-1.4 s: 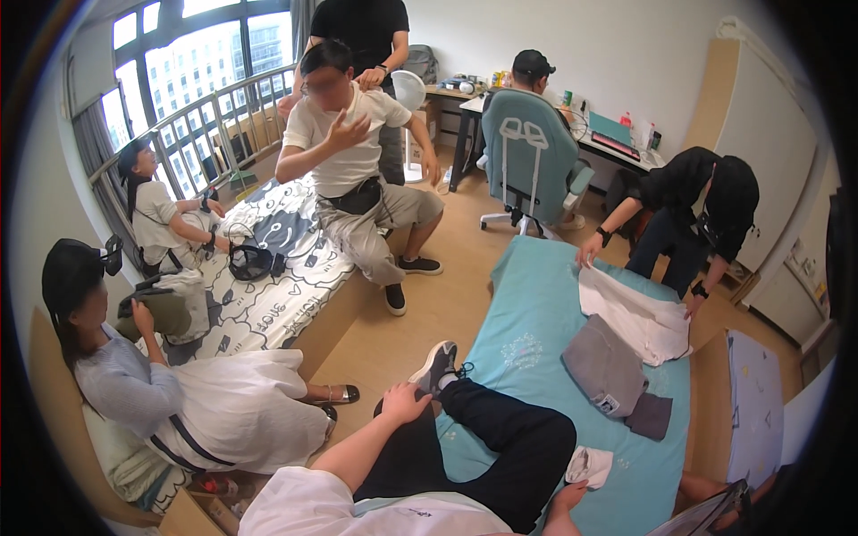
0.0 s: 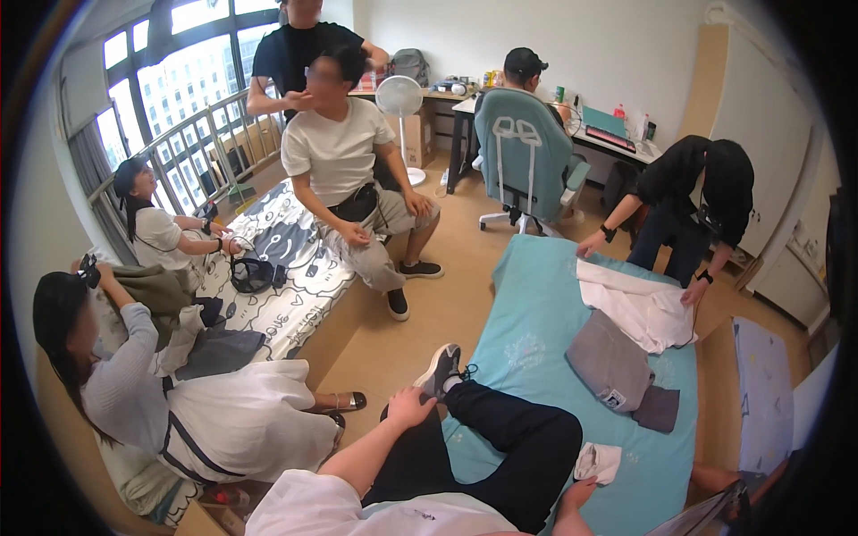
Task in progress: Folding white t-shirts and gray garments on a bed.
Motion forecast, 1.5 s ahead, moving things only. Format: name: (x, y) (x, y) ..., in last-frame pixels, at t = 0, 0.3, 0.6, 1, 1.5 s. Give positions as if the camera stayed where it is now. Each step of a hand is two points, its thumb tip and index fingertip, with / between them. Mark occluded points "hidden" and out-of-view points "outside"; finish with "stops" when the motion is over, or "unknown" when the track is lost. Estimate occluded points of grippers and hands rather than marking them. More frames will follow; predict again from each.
right hand: (597, 476)/(588, 481) (597, 474)/(589, 480) (591, 475)/(586, 479) (600, 452)/(588, 466) (596, 446)/(592, 451)

